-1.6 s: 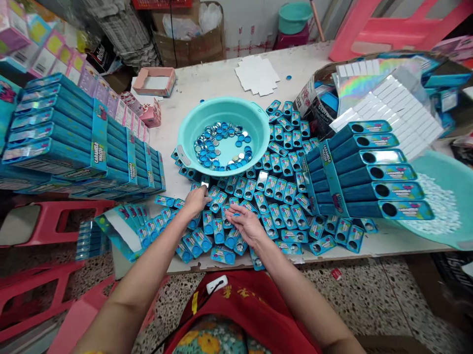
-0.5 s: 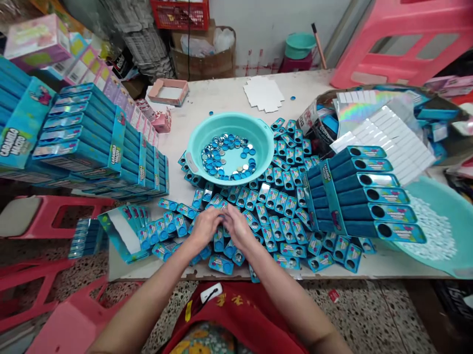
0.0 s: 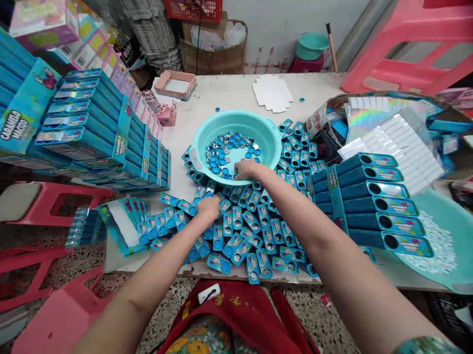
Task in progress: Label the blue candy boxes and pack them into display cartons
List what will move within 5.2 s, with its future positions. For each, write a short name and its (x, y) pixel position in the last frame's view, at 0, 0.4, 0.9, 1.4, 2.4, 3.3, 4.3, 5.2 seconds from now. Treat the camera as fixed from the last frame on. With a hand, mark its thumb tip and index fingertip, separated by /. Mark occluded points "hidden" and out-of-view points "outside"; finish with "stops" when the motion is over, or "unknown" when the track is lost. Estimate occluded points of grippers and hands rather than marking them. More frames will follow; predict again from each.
teal basin of blue caps: (236, 146) (236, 146) (234, 149) (240, 152) (252, 144) (257, 144) stops
handful of blue round caps: hidden hidden hidden hidden (268, 158) (243, 264) (260, 248) (254, 242)
left hand: (217, 213)/(218, 203) (217, 214)/(218, 203) (211, 171)/(208, 172) (208, 176)/(205, 173) (231, 162)/(227, 160) (224, 238)/(229, 234) (234, 233)/(234, 222) (251, 242)/(255, 238)
right hand: (235, 182)/(237, 172) (243, 166)/(241, 163) (269, 154)/(278, 146) (268, 162)/(272, 155) (266, 142)/(264, 147) (233, 245)/(227, 248) (257, 228)/(254, 229) (252, 226)/(250, 223)

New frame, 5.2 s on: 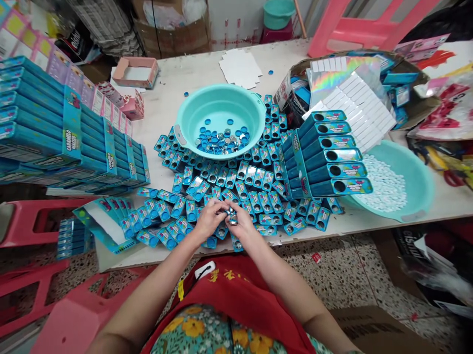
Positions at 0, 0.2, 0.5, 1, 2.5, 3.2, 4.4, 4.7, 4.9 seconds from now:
handful of blue round caps: (231, 215) (236, 214) (238, 221) (237, 223) (259, 228) (252, 231) (266, 237) (256, 235) (257, 234)
left hand: (227, 215)/(230, 211) (219, 206)/(220, 205) (218, 202)/(214, 194) (226, 205)/(223, 206) (242, 202)/(239, 192) (245, 222)/(245, 218) (240, 214)/(239, 204) (249, 220)/(248, 218) (231, 223)/(230, 221)
right hand: (228, 202)/(227, 199) (233, 201)/(230, 199) (241, 201)/(231, 204) (232, 214)/(228, 210) (262, 214)/(253, 212) (251, 217)/(247, 219) (265, 219)/(262, 220) (251, 218)/(248, 219) (256, 216)/(250, 218)

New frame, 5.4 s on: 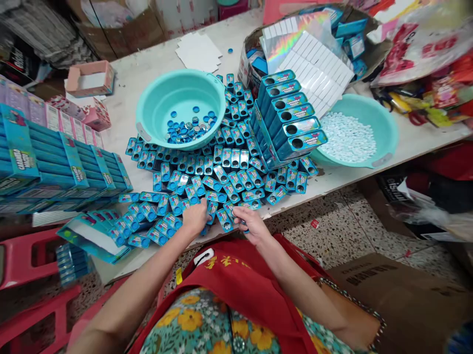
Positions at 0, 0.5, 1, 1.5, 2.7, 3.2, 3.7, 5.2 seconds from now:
handful of blue round caps: (241, 224) (245, 245) (257, 231) (253, 238) hidden hidden hidden hidden
handful of blue round caps: hidden hidden hidden hidden hidden hidden (182, 138) (265, 203)
left hand: (211, 216)/(207, 205) (227, 226)/(227, 227) (227, 222)/(224, 213) (247, 234)/(250, 234) (236, 199)/(235, 196) (235, 190)/(235, 189) unknown
right hand: (233, 210)/(234, 209) (237, 225)/(235, 229) (259, 213)/(253, 214) (260, 222)/(254, 223) (253, 206)/(253, 200) (242, 175)/(241, 171) (184, 149)/(184, 139) (262, 192)/(259, 196)

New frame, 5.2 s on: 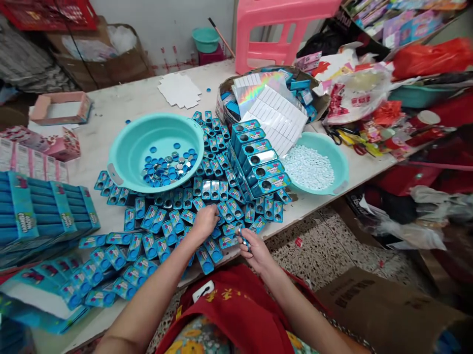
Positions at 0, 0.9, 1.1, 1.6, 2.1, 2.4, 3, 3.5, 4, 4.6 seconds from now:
handful of blue round caps: (245, 242) (251, 232) (254, 235) (259, 238) (257, 238) (263, 239) (260, 249) (265, 246) (264, 249) (267, 242)
left hand: (218, 219)/(217, 216) (231, 218)/(228, 217) (227, 215)/(225, 206) (229, 212)/(228, 208) (242, 219)/(241, 219) (240, 211)/(235, 204) (256, 236)/(252, 236) (241, 223)/(236, 214) (259, 242)/(258, 240) (237, 233)/(234, 225)
right hand: (241, 231)/(239, 233) (247, 222)/(241, 222) (251, 225)/(246, 222) (255, 226)/(253, 229) (258, 228)/(251, 228) (265, 231)/(259, 228) (256, 239)/(251, 241) (265, 237)/(259, 234) (262, 238)/(254, 243) (265, 241)/(268, 238)

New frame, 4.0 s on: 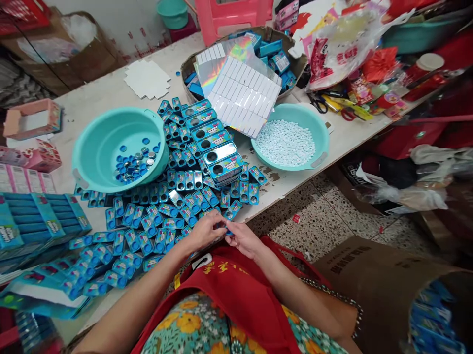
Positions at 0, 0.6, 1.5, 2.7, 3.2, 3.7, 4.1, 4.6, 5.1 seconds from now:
teal display carton with white inside: (40, 292) (40, 292) (40, 292) (40, 292) (40, 292) (40, 292) (56, 305) (55, 309) (32, 329)
handful of blue round caps: (228, 233) (236, 226) hidden hidden hidden hidden hidden hidden hidden
left hand: (224, 227)/(227, 225) (211, 220)/(209, 213) (207, 224)/(208, 216) (174, 247)/(176, 248) (121, 288)/(128, 284) (46, 321)/(38, 328) (46, 327)/(46, 322) (41, 337)/(46, 329) outside/(22, 353)
right hand: (225, 223)/(221, 228) (232, 226)/(239, 222) (228, 215)/(232, 205) (227, 215)/(227, 214) (227, 220)/(230, 215) (203, 253)/(210, 235) (54, 338)/(66, 317) (15, 343)/(51, 323) unknown

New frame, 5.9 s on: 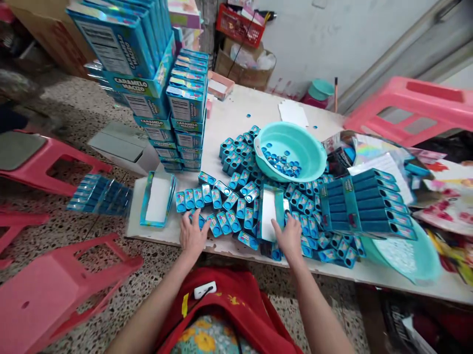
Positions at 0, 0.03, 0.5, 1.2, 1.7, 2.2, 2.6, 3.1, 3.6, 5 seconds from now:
teal display carton with white inside: (271, 213) (272, 213) (273, 214) (273, 214) (273, 214) (274, 213) (279, 222) (282, 219) (278, 217) (288, 213)
bunch of blue candy boxes: (207, 222) (207, 222) (221, 224) (212, 226) (208, 226) (240, 214) (291, 201) (282, 197) stops
bunch of blue candy boxes: (189, 199) (189, 199) (189, 199) (189, 199) (189, 199) (189, 199) (189, 199) (187, 197) (184, 195) (294, 233)
left hand: (208, 223)/(201, 211) (208, 220)/(200, 209) (209, 224)/(202, 217) (216, 238)/(205, 211) (215, 233)/(203, 213) (251, 227)/(238, 195) (292, 217)/(299, 193) (234, 200)/(215, 179) (204, 204)/(184, 189) (305, 246)/(311, 220)
right hand: (275, 220)/(283, 215) (274, 219)/(285, 213) (236, 235)/(238, 221) (230, 236)/(224, 215) (229, 230)/(224, 226) (281, 228)/(291, 217) (288, 227)/(286, 224) (293, 232)/(302, 222) (285, 227)/(296, 216) (295, 220)/(305, 196)

